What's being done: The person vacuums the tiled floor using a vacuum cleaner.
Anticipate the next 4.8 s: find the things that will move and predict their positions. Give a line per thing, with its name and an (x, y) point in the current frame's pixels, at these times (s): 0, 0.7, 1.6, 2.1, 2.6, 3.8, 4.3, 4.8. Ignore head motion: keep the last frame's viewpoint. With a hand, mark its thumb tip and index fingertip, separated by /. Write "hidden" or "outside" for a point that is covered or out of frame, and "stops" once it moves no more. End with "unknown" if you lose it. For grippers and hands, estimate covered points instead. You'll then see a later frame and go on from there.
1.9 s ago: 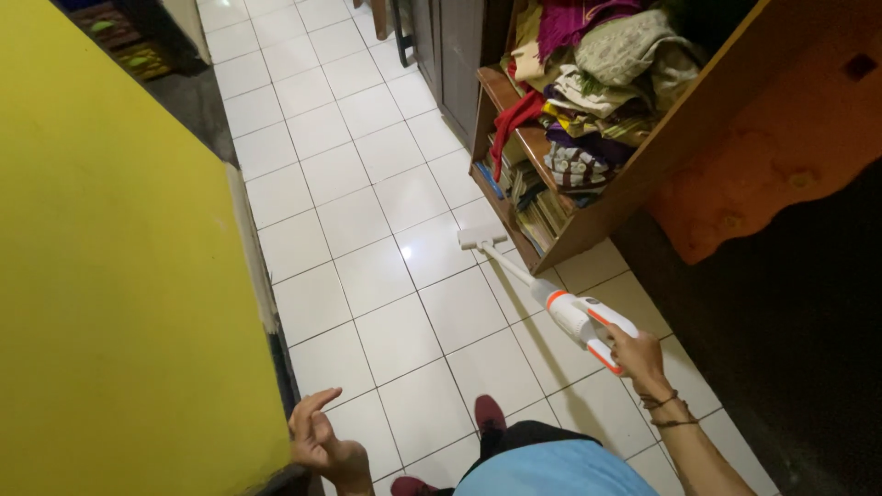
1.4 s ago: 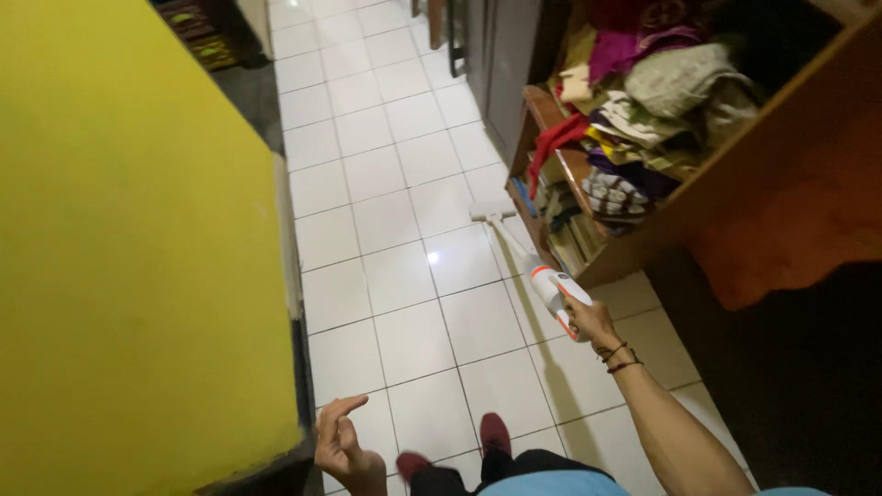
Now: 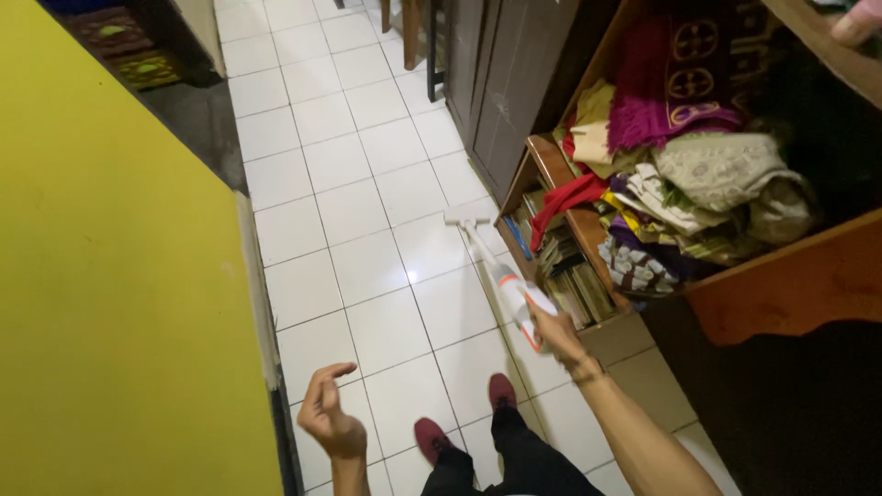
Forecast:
white stick vacuum cleaner with orange trim: (502, 274) (526, 265) (550, 340) (560, 380) (530, 311) (485, 315) (461, 371) (460, 360)
left hand: (329, 377)/(352, 368) (417, 351)/(433, 346) outside outside outside (267, 433)/(294, 416) outside/(175, 493) outside
right hand: (529, 307)/(534, 327) (555, 297)/(559, 312) (600, 379)/(604, 386) (619, 400)/(621, 407) (569, 337)/(569, 346) (526, 344)/(529, 352) (525, 411)/(527, 416) (515, 387)/(515, 395)

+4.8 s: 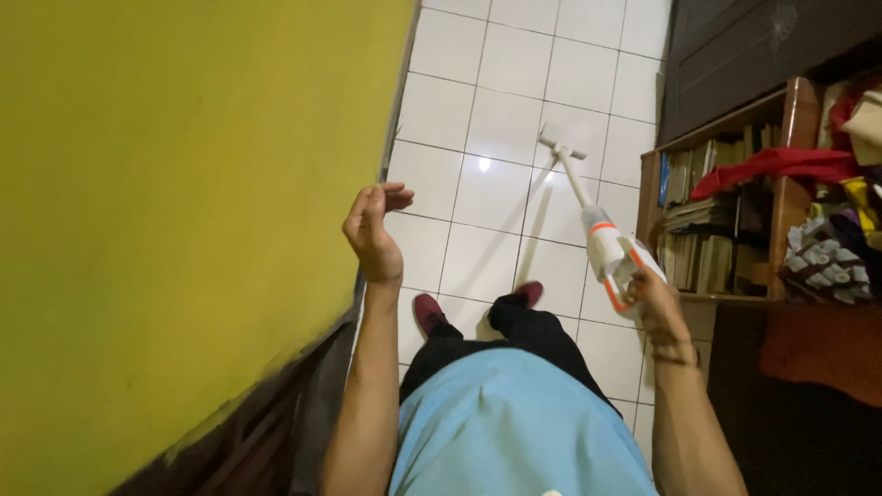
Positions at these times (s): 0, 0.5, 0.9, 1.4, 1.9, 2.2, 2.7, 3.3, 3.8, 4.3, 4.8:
white stick vacuum cleaner with orange trim: (597, 220) (597, 199) (601, 147) (609, 230) (621, 212) (642, 185) (625, 216) (579, 178) (529, 218) (522, 146) (502, 164)
left hand: (373, 189)/(401, 188) (409, 163)/(431, 169) (434, 139)/(454, 144) (380, 199)/(405, 196) (365, 247)/(391, 242) (450, 217)/(468, 216) (490, 200)/(508, 204) (388, 245)/(413, 246) (312, 241)/(341, 241) (288, 213)/(315, 214) (311, 203)/(338, 206)
right hand: (640, 267)/(633, 274) (631, 258)/(624, 269) (620, 196)/(612, 218) (655, 289)/(646, 306) (654, 255)/(648, 273) (660, 218)/(649, 232) (664, 275)/(651, 287) (599, 220)/(590, 238) (561, 262)/(552, 276) (541, 169)/(540, 202) (523, 191)/(526, 229)

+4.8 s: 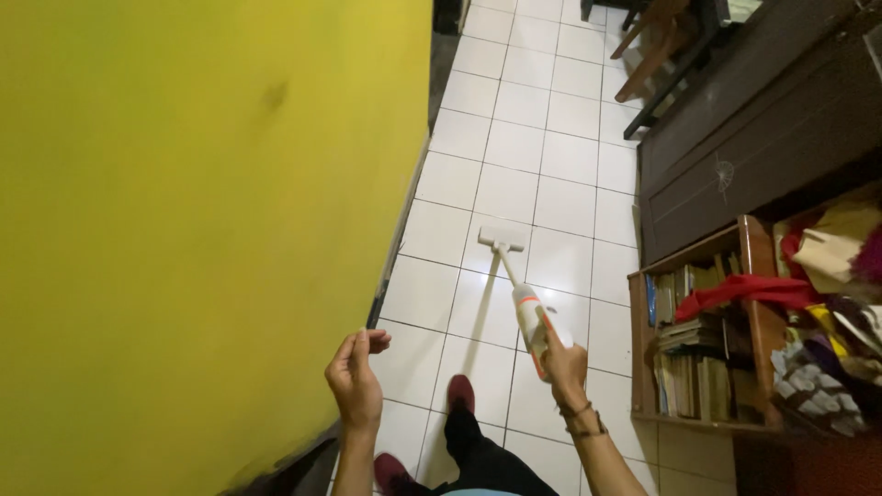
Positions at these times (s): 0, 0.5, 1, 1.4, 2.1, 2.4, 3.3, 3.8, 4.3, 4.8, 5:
white stick vacuum cleaner with orange trim: (524, 295) (487, 331) (492, 264) (472, 280) (438, 283) (438, 255) (404, 265) (421, 254) (511, 357) (616, 433) (637, 407)
left hand: (360, 332)/(382, 334) (333, 339)/(357, 343) (320, 313)/(345, 317) (311, 325)/(337, 330) (296, 339)/(324, 344) (307, 325)/(332, 329) (301, 319)/(330, 325) (297, 326)/(324, 331) (348, 385)/(376, 389) (428, 423)/(452, 429) (468, 403)/(489, 409)
right hand: (544, 322)/(547, 357) (519, 376)/(515, 391) (509, 284)/(510, 311) (483, 298)/(482, 333) (444, 298)/(446, 332) (439, 269)/(439, 298) (406, 296)/(406, 320) (430, 269)/(435, 293) (551, 422)/(550, 434) outside (668, 463)/(654, 477)

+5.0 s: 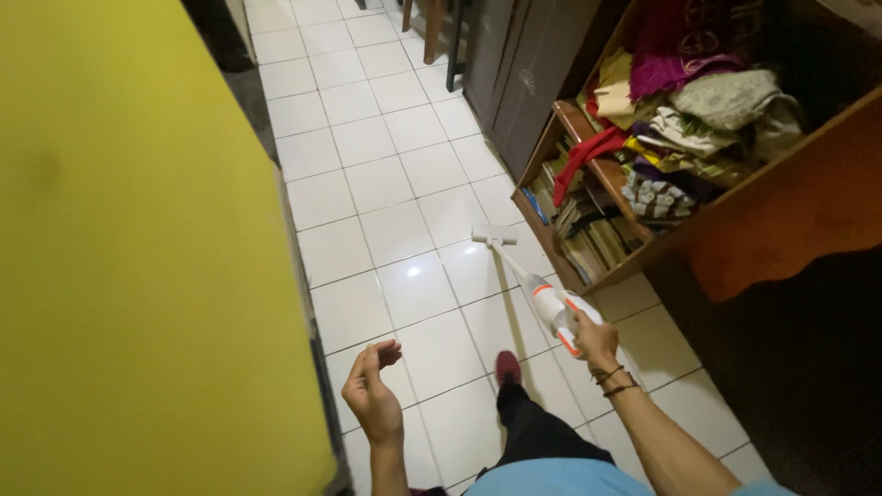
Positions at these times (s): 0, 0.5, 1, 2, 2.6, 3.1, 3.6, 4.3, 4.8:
white stick vacuum cleaner with orange trim: (535, 285) (537, 208) (542, 220) (497, 234) (466, 234) (435, 236) (397, 269) (297, 296) (274, 256)
left hand: (370, 348)/(394, 345) (479, 233)/(496, 238) (480, 214)/(494, 220) (434, 244)/(451, 245) (420, 264)/(437, 263) (410, 271)/(428, 270) (357, 258)/(378, 260) (246, 295)/(273, 293) (196, 315)/(225, 307)
right hand: (575, 310)/(573, 327) (570, 233)/(569, 246) (580, 249)/(583, 265) (535, 260)/(538, 275) (491, 270)/(498, 284) (464, 261)/(473, 271) (443, 297)/(452, 306) (314, 341)/(320, 351) (267, 298)/(273, 309)

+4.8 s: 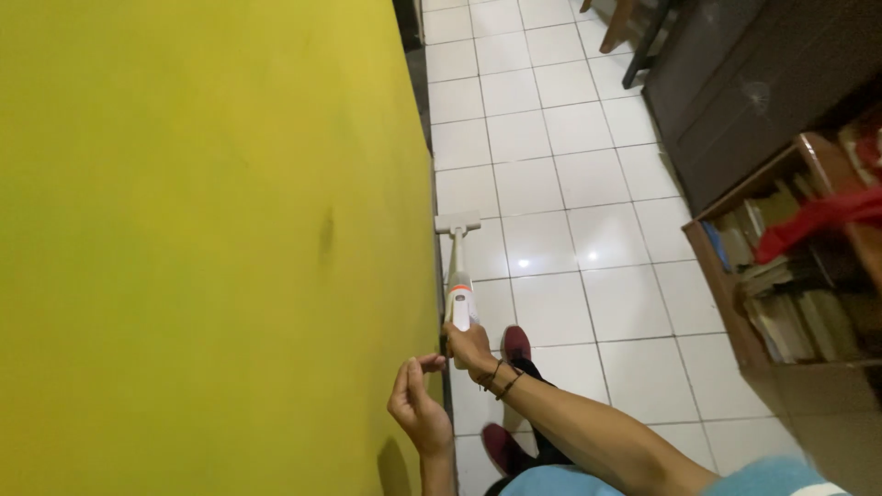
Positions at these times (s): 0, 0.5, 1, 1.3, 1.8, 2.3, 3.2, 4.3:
white stick vacuum cleaner with orange trim: (459, 281) (449, 212) (447, 197) (448, 230) (444, 267) (467, 202) (520, 233) (540, 188)
left hand: (411, 364)/(435, 357) (415, 273)/(435, 271) (413, 237)/(434, 239) (414, 250)/(437, 251) (419, 274)/(441, 276) (425, 245)/(444, 247) (416, 282)/(439, 281) (441, 256)/(460, 256)
right hand: (446, 327)/(447, 337) (431, 251)/(434, 262) (438, 238)/(442, 247) (435, 274)/(430, 280) (420, 307)/(426, 316) (451, 237)/(454, 248) (546, 268)/(550, 287) (557, 203)/(569, 235)

